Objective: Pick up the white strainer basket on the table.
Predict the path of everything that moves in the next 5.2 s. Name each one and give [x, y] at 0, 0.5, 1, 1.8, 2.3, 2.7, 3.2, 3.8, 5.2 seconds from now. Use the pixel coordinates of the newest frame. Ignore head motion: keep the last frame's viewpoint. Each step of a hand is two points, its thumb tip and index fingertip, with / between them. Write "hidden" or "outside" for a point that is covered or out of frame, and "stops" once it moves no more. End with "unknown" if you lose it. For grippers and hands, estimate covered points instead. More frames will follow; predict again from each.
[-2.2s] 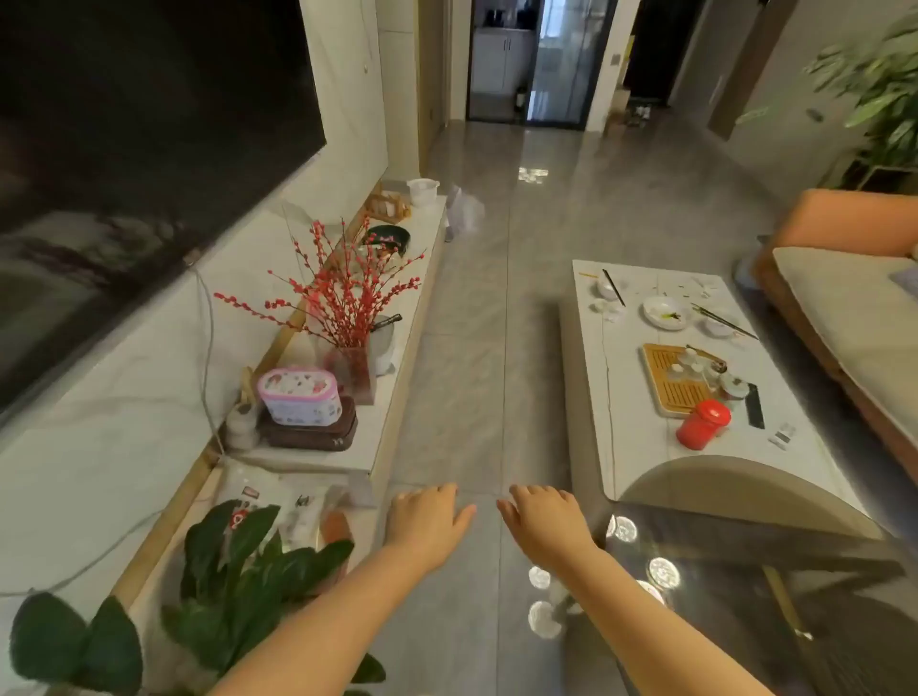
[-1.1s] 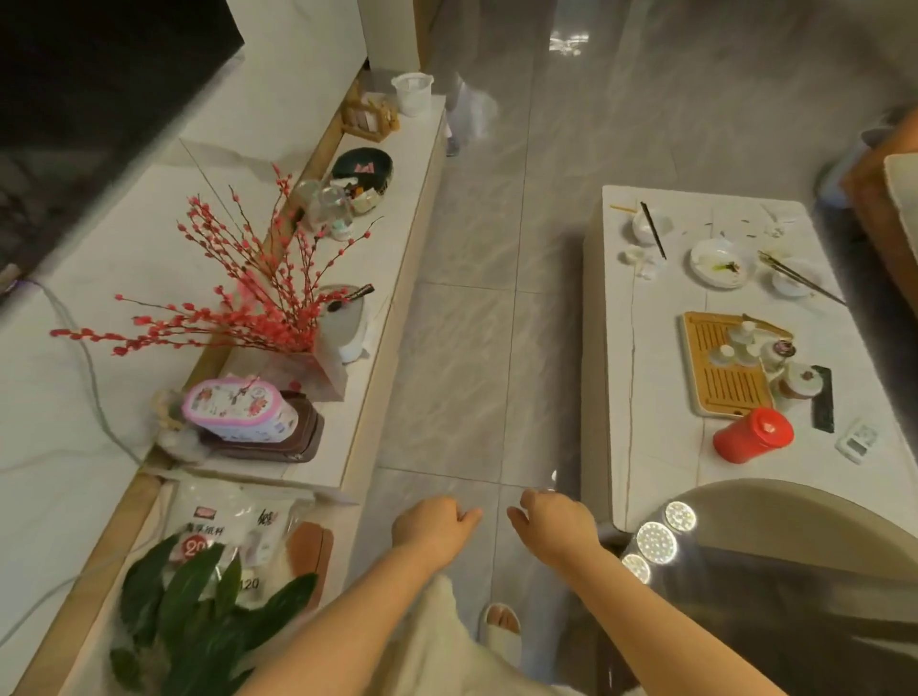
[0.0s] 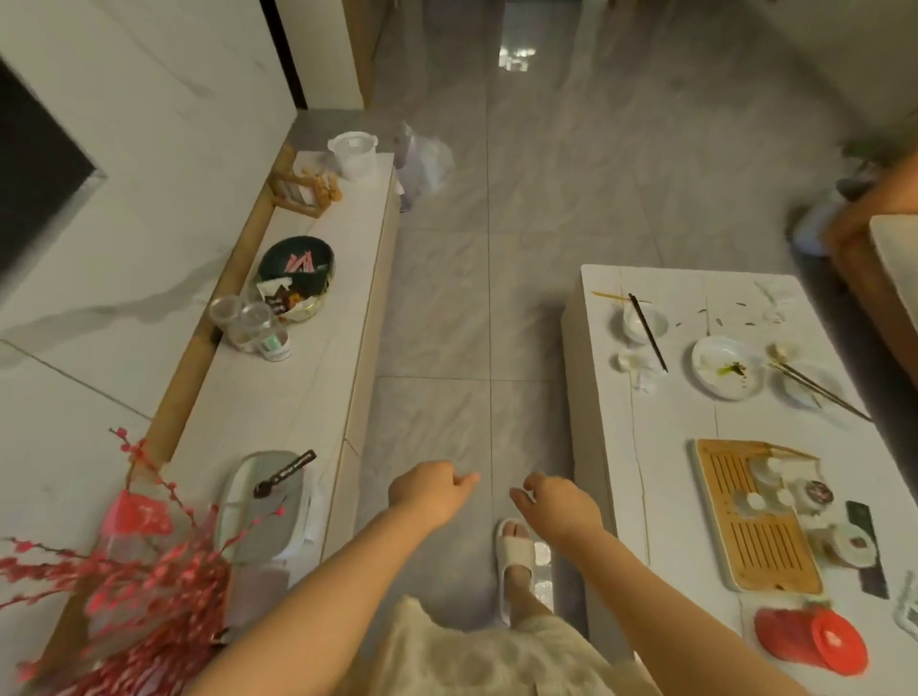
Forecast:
left hand: [474, 470]/[453, 490] [498, 343]/[478, 367] [463, 244]/[448, 267] [459, 137]/[447, 158] [458, 120]/[447, 140] [441, 94]/[430, 111] [428, 77]/[422, 94] [410, 76]/[414, 81] [367, 157]/[357, 171]
right hand: [511, 485]/[526, 496] [524, 334]/[531, 340] [484, 239]/[493, 249] [477, 138]/[484, 149] [473, 109]/[478, 120] [458, 80]/[463, 91] [441, 61]/[446, 70] [418, 66]/[426, 57] [366, 138]/[356, 135]

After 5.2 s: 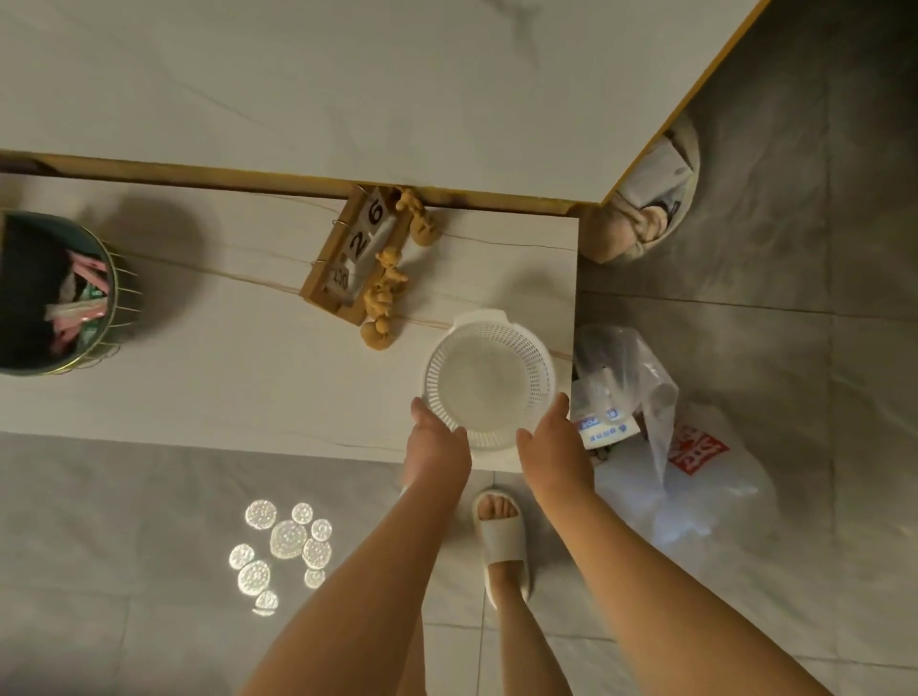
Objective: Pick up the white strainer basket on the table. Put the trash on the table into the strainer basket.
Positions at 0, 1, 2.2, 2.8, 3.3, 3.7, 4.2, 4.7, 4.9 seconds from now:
white strainer basket: [489, 380] [344, 497] hidden hidden outside outside outside outside outside
left hand: [454, 430]/[414, 397] [290, 642]/[251, 602] unknown
right hand: [523, 426]/[556, 391] [455, 538]/[454, 479] unknown

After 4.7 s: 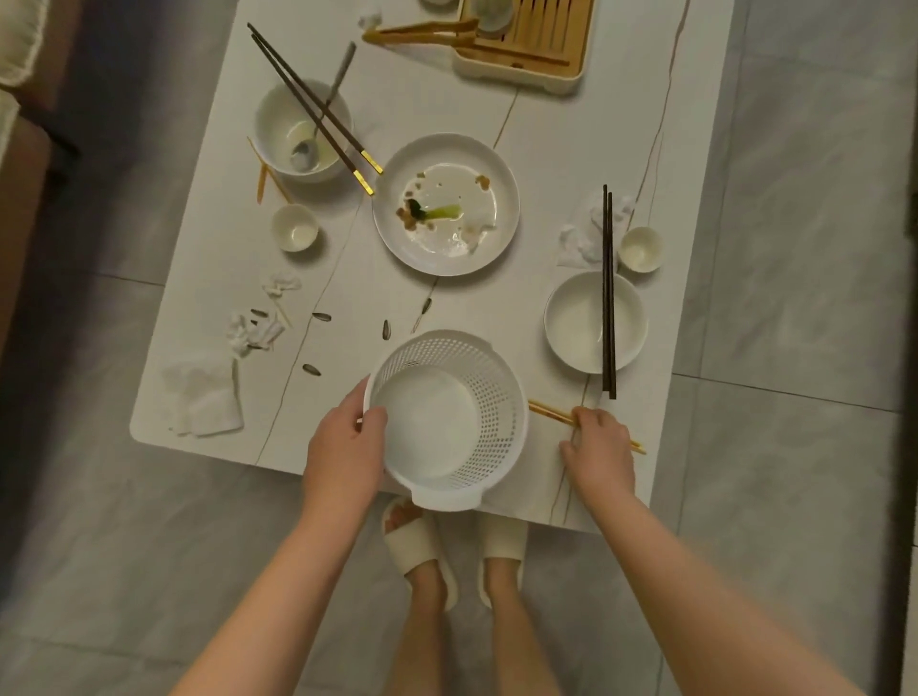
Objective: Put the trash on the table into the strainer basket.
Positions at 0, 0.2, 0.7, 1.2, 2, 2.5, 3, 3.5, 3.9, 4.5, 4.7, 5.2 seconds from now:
white strainer basket: [446, 418] [452, 413] [431, 425] [381, 455] [274, 513] [270, 475] [278, 484] [310, 461] [324, 446] [315, 445] [302, 448] [290, 461]
long bamboo skewers: [581, 425] [582, 427] [551, 422] [397, 457] [273, 467] [274, 435] [284, 443] [320, 418] [338, 403] [279, 407] [263, 410] [280, 409]
sunflower seed: [408, 364] [408, 364] [408, 364] [408, 364] [408, 364] [409, 367] hidden hidden hidden hidden [267, 421] [278, 414]
sunflower seed: [479, 337] [479, 337] [479, 337] [479, 337] [479, 337] [479, 337] [479, 337] [475, 338] [476, 334] [364, 393] [309, 421] [307, 426]
left hand: [374, 409]/[388, 370] [381, 405]/[396, 367] [358, 420]/[374, 377] [309, 461]/[316, 413] [194, 543]/[205, 495] [191, 503]/[207, 452] [200, 506]/[212, 454] [234, 476]/[246, 426] [246, 460]/[257, 414] [254, 466]/[259, 419] [233, 470]/[239, 421] [223, 492]/[223, 441]
right hand: [570, 439]/[577, 408] [583, 436]/[578, 416] [575, 442]/[565, 430] [418, 454]/[412, 438] [410, 410]/[408, 384] [413, 377]/[413, 376] [416, 442]/[411, 429] [486, 330]/[480, 328] [485, 333]/[484, 337] [318, 401]/[307, 391] [331, 381]/[318, 377] [419, 317]/[418, 313]

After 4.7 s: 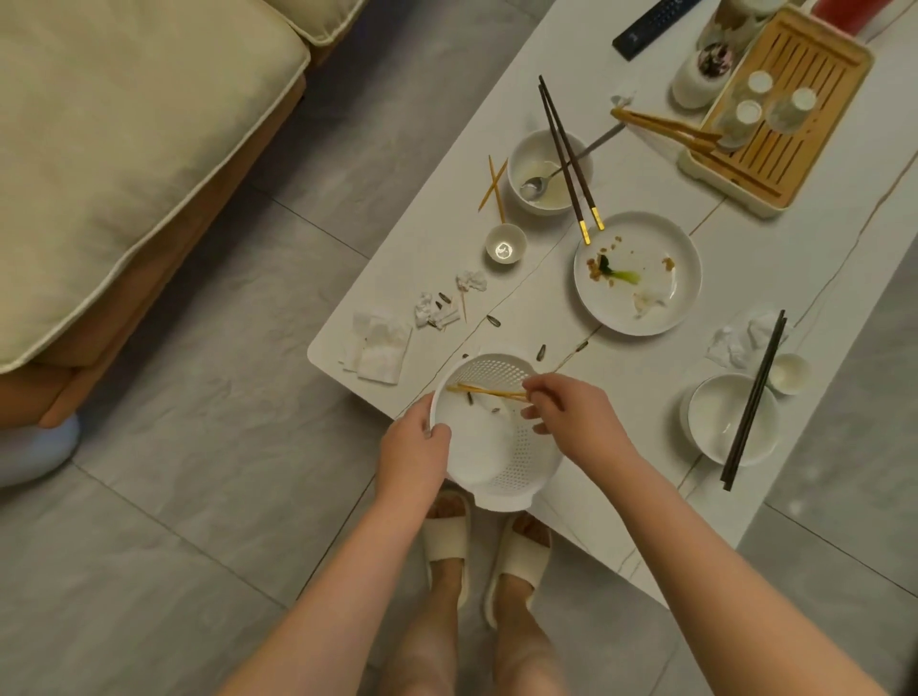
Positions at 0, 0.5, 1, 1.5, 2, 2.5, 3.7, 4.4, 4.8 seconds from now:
white strainer basket: [493, 431] [463, 434] [446, 433] [432, 432] [426, 429] [416, 428] [401, 430] [402, 424] [413, 421]
long bamboo skewers: [499, 393] [487, 399] [470, 396] [455, 396] [449, 394] [438, 399] [420, 397] [422, 392] [430, 389]
sunflower seed: [470, 397] [462, 391] [443, 388] [426, 390] [418, 389] [408, 392] hidden hidden hidden
sunflower seed: [496, 410] [476, 410] [462, 407] [447, 406] [440, 405] [432, 406] hidden hidden hidden
sunflower seed: [581, 346] [579, 345] [565, 349] [534, 344] [475, 331] [465, 347] [393, 407] [394, 400] hidden
sunflower seed: [541, 352] [541, 352] [487, 335] [479, 331] [477, 333] [469, 347] [395, 409] [396, 403] hidden
sunflower seed: [493, 321] [493, 321] [493, 321] [493, 321] [479, 330] [473, 346] hidden hidden hidden
sunflower seed: [466, 356] [466, 356] [466, 356] [466, 356] [466, 356] hidden [464, 348] [433, 380] [409, 404]
left hand: [439, 426]/[447, 389] [405, 437]/[416, 397] [387, 443]/[392, 405] [374, 444]/[379, 407] [368, 441]/[377, 402] [356, 437]/[367, 405] [348, 442]/[359, 409] [350, 435]/[361, 403] [357, 430]/[362, 393]
right hand: [539, 389]/[521, 380] [580, 356]/[576, 351] [504, 336]/[497, 323] [545, 352]/[538, 339] [467, 359]/[478, 324] [475, 342]/[480, 341] [464, 351]/[462, 335] [461, 299]/[455, 296] [437, 301]/[434, 274]

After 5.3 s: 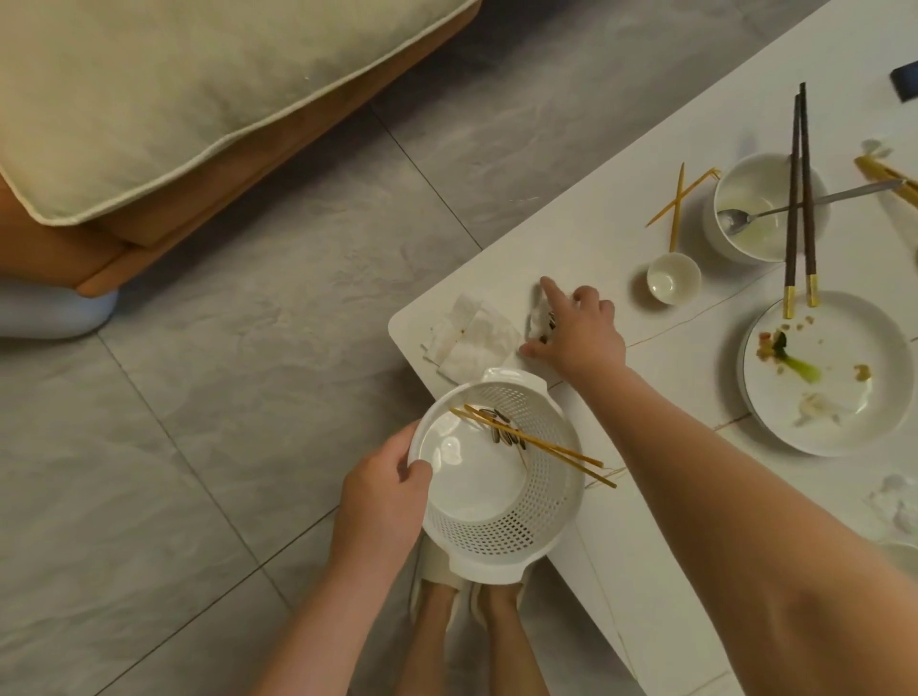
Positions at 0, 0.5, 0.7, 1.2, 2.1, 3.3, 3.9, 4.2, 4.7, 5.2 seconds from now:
white strainer basket: [496, 475] [499, 475] [511, 473] [517, 491] [487, 478] [457, 491] [378, 464] [407, 443] [535, 397] [559, 302]
long bamboo skewers: [534, 441] [538, 444] [545, 441] [504, 438] [520, 446] [424, 438] [402, 430] [428, 413] [488, 337] [596, 279]
crumpled tissue wad: [542, 319] [567, 351] [579, 335] [499, 470] [469, 440] [421, 462] [353, 442] [377, 423] hidden hidden
small tissue scrap: hidden hidden hidden [587, 388] [559, 342] hidden [373, 436] hidden hidden hidden
flat white napkin: [472, 339] [472, 339] [472, 339] [472, 339] [472, 339] [472, 339] [465, 342] [492, 327] [547, 385] [539, 307]
left hand: [419, 461]/[442, 416] [423, 462]/[453, 425] [434, 463]/[460, 423] [447, 477]/[471, 430] [413, 464]/[438, 425] [384, 488]/[406, 443] [299, 466]/[324, 437] [324, 439]/[351, 404] [446, 375]/[475, 344] [494, 257]/[521, 243]
right hand: [524, 339]/[544, 282] [585, 341]/[578, 335] [593, 333]/[586, 321] [532, 455]/[509, 415] [562, 344]/[554, 321] [453, 452]/[431, 425] [493, 348]/[510, 317] [524, 341]/[528, 344] [608, 358]/[600, 326] [679, 292]/[674, 272]

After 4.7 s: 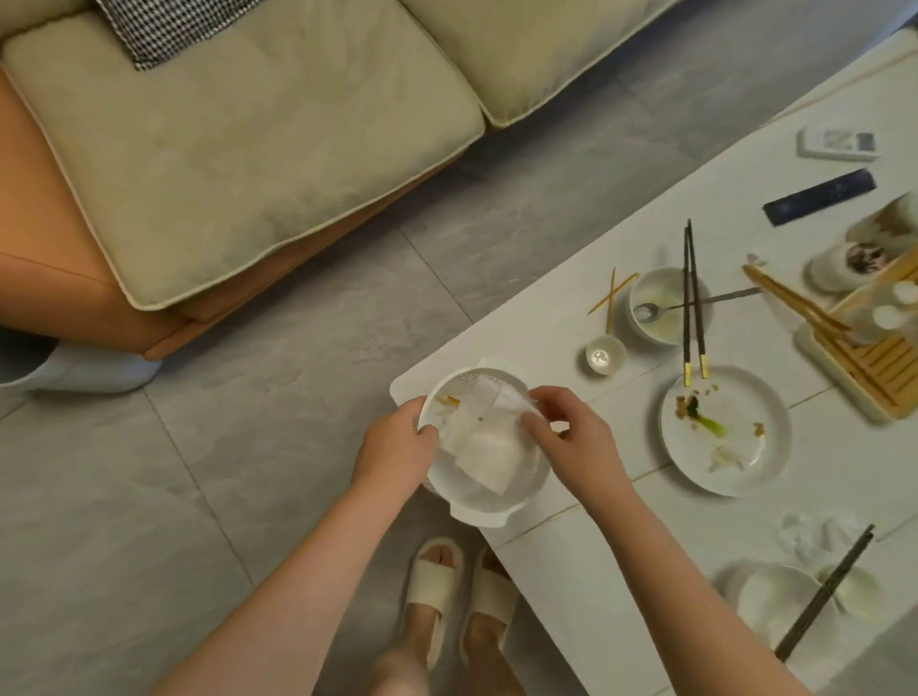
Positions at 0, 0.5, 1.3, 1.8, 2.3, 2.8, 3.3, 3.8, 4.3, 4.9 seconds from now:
white strainer basket: [485, 442] [505, 375] [504, 312] [517, 348] [603, 426] [697, 515] [722, 547] [715, 547] [708, 546] [731, 545]
long bamboo skewers: [453, 400] [531, 360] [532, 305] [547, 339] [639, 419] [728, 507] [759, 551] [748, 552] [743, 551] [765, 551]
flat white napkin: [489, 433] [491, 380] [493, 316] [502, 352] [578, 426] [669, 510] [696, 538] [691, 540] [687, 540] [708, 536]
short broken bamboo sticks: [612, 294] [612, 294] [573, 290] [596, 289] [633, 387] [680, 501] [711, 533] [707, 536] [704, 536] [726, 532]
plain dark chopsticks: [825, 593] [825, 593] [825, 593] [825, 593] [825, 593] [825, 593] [825, 593] [794, 598] stops
left hand: [424, 426]/[445, 405] [460, 345]/[480, 335] [462, 289]/[497, 267] [476, 314]/[501, 306] [569, 378]/[588, 366] [669, 460]/[678, 442] [690, 495]/[705, 479] [685, 498]/[700, 479] [681, 498]/[694, 479] [685, 490]/[737, 487]
right hand: [528, 415]/[524, 394] [593, 368]/[593, 353] [579, 306]/[578, 302] [586, 299]/[581, 294] [628, 404]/[623, 410] [748, 528]/[735, 511] [895, 597]/[874, 581] [793, 589]/[788, 584] [845, 560]/[837, 546] [837, 519]/[831, 508]

